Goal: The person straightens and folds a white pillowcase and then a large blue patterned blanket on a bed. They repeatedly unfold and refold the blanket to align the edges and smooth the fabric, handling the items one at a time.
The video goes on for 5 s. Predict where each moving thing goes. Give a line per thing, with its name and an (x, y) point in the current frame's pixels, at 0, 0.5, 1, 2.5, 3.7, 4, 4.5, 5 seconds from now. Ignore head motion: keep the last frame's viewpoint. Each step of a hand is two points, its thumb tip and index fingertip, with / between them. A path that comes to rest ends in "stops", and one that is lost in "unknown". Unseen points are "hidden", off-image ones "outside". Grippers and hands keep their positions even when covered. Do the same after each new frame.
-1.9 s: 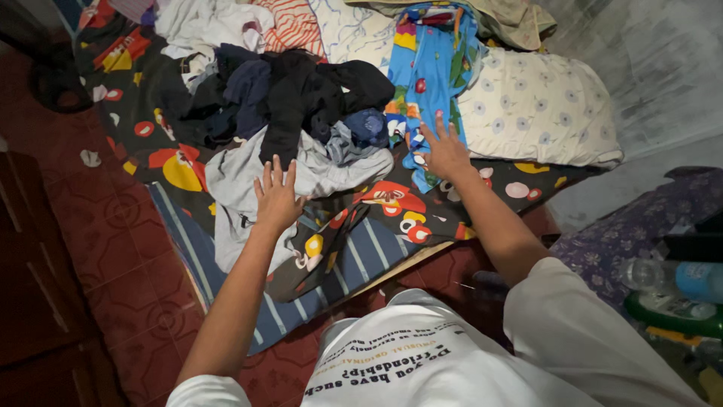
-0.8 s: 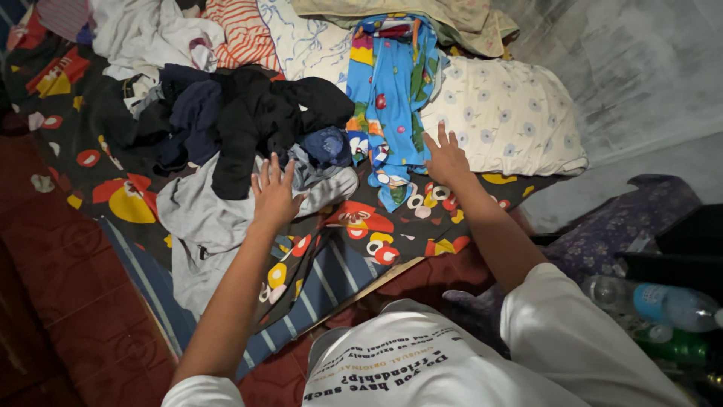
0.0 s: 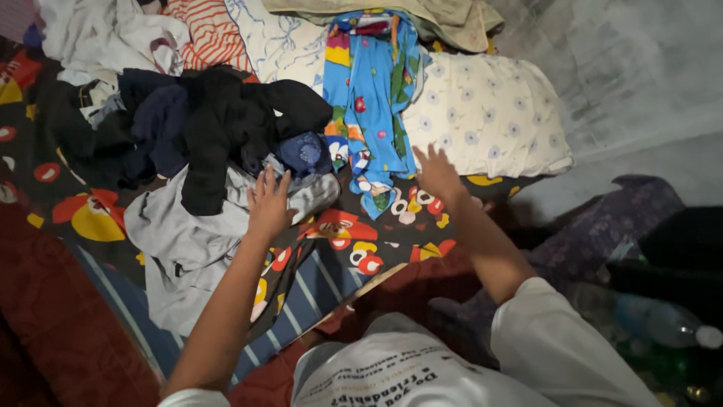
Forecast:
white pillow with blue flowers: (488, 114) (488, 114) (488, 114) (488, 114) (395, 111) (311, 178) (297, 140) (301, 105)
dark bedsheet with red flowers: (85, 192) (85, 192) (267, 258) (392, 198) outside stops
light gray shirt: (192, 235) (192, 235) (192, 235) (209, 183) (119, 175) stops
left hand: (296, 214)/(288, 172) (244, 300)/(198, 285) (209, 293)/(233, 295) (194, 212)/(185, 226) (128, 206)/(169, 167) (182, 256)/(195, 239) (125, 192)/(127, 179) (283, 168)/(279, 126)
right hand: (417, 176)/(415, 145) (339, 209)/(327, 180) (316, 243)/(300, 200) (437, 156)/(431, 159) (455, 205)/(444, 184) (404, 206)/(381, 209) (406, 191)/(415, 168) (304, 203)/(314, 161)

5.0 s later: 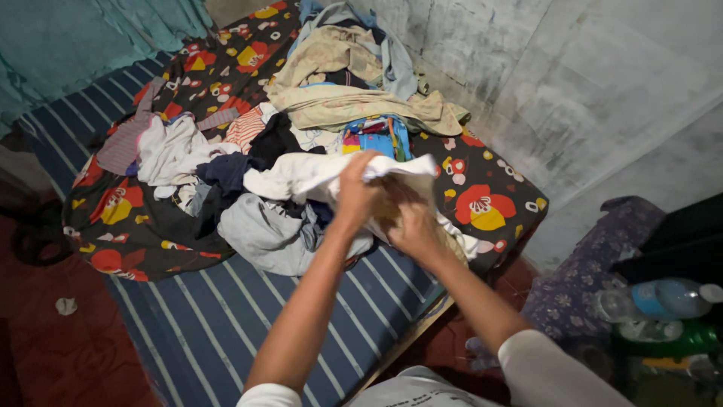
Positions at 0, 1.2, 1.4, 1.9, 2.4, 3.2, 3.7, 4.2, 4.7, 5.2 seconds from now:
white pillow with blue flowers: (356, 187) (294, 213) (271, 226) (251, 210) (250, 192) (295, 233) (317, 262) (264, 343) (273, 360) (268, 396)
left hand: (378, 188)/(380, 159) (157, 229)/(159, 225) (203, 274)/(180, 277) (283, 256)/(265, 240) (294, 234)/(270, 214) (297, 282)/(292, 265) (261, 339)/(261, 339) outside outside outside
right hand: (384, 225)/(392, 191) (392, 192)/(401, 184) (319, 199)/(327, 185) (235, 190)/(242, 182) (239, 249)/(237, 242) (358, 299)/(352, 287) (376, 244)/(363, 263) (342, 279)/(373, 286) (317, 295)/(330, 292) (331, 336)/(341, 337)

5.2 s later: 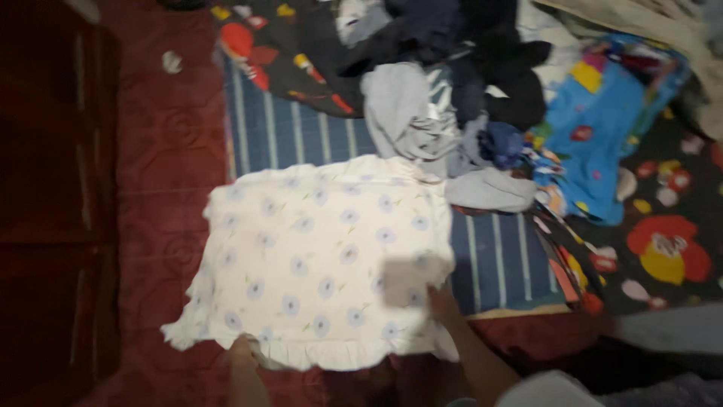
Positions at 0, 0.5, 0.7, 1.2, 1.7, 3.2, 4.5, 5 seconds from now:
white pillow with blue flowers: (322, 266) (305, 226) stops
bright blue colorful printed cloth: (593, 124) (593, 124) (593, 124) (575, 144) (576, 142) outside stops
white headphones: (625, 183) (625, 183) (625, 183) hidden hidden (611, 233) outside outside
left hand: (238, 316)/(239, 325) (382, 266)/(359, 246) (434, 240)/(425, 212) (472, 225)/(474, 183) (468, 221)/(473, 183) (510, 249)/(512, 208) outside outside
right hand: (421, 282)/(427, 285) (500, 263)/(502, 255) (572, 276)/(573, 277) (571, 172)/(608, 160) (592, 171)/(589, 170) (611, 246)/(629, 233) outside outside

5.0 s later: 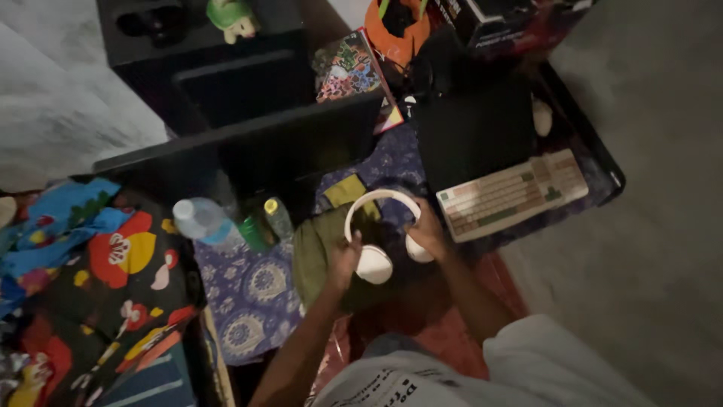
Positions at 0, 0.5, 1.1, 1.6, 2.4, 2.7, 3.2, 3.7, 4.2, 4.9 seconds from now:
white headphones: (386, 235) (400, 230) (411, 235) hidden hidden hidden hidden hidden hidden hidden
left hand: (358, 232)/(353, 239) (335, 273)/(312, 263) outside outside outside outside outside outside outside outside
right hand: (404, 225)/(414, 200) (409, 210)/(429, 182) outside outside outside outside outside outside outside outside

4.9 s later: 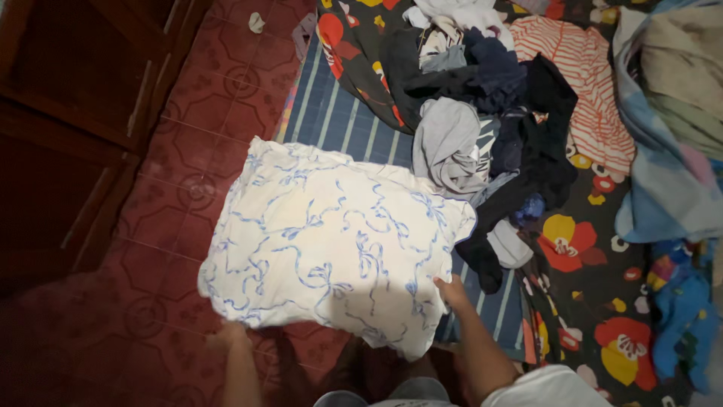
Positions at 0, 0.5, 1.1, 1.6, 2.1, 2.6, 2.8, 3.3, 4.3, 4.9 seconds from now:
white pillow with blue ribbon print: (337, 243) (345, 248) (343, 245) (320, 219) stops
light blue patterned blanket: (661, 170) (661, 170) (661, 170) (661, 170) (661, 170) (661, 170) (627, 206) (578, 181) (688, 157) (563, 203)
light gray shirt: (452, 147) (452, 147) (452, 147) (452, 147) (452, 147) (466, 147) (474, 151) (502, 150) stops
left hand: (219, 313)/(202, 332) (230, 222)/(230, 222) (271, 205)/(250, 188) (458, 218)/(433, 200) (483, 224)/(445, 219) (482, 194)/(472, 186) (487, 190)/(488, 188) (492, 245)/(476, 225) (598, 263)/(590, 265) (356, 309)/(392, 278)
right hand: (432, 272)/(440, 271) (442, 285)/(446, 280) (470, 287)/(471, 285) (525, 318)/(524, 318) (625, 300)/(630, 302) (691, 244)/outside (690, 245)/outside (577, 248)/(582, 239) (641, 295)/(611, 283) outside

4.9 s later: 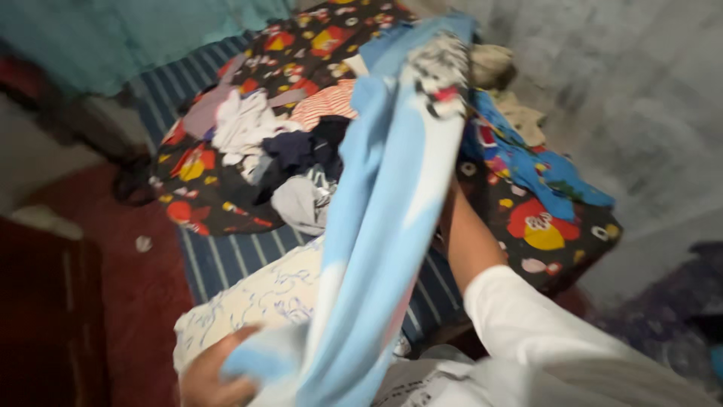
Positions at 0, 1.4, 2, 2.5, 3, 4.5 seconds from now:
light blue patterned blanket: (384, 192) (449, 160) (442, 173) (446, 172) (457, 164) (464, 191)
left hand: (240, 378)/(249, 337) (388, 225)/(410, 207) (323, 262)/(352, 238) (377, 265)/(364, 210) (424, 243)/(428, 236) (304, 240)/(299, 234)
right hand: (436, 123)/(411, 127) (418, 226)/(398, 212) (444, 214)/(441, 211) (456, 250)/(447, 244) (449, 264)/(441, 257) (606, 244)/(604, 237)

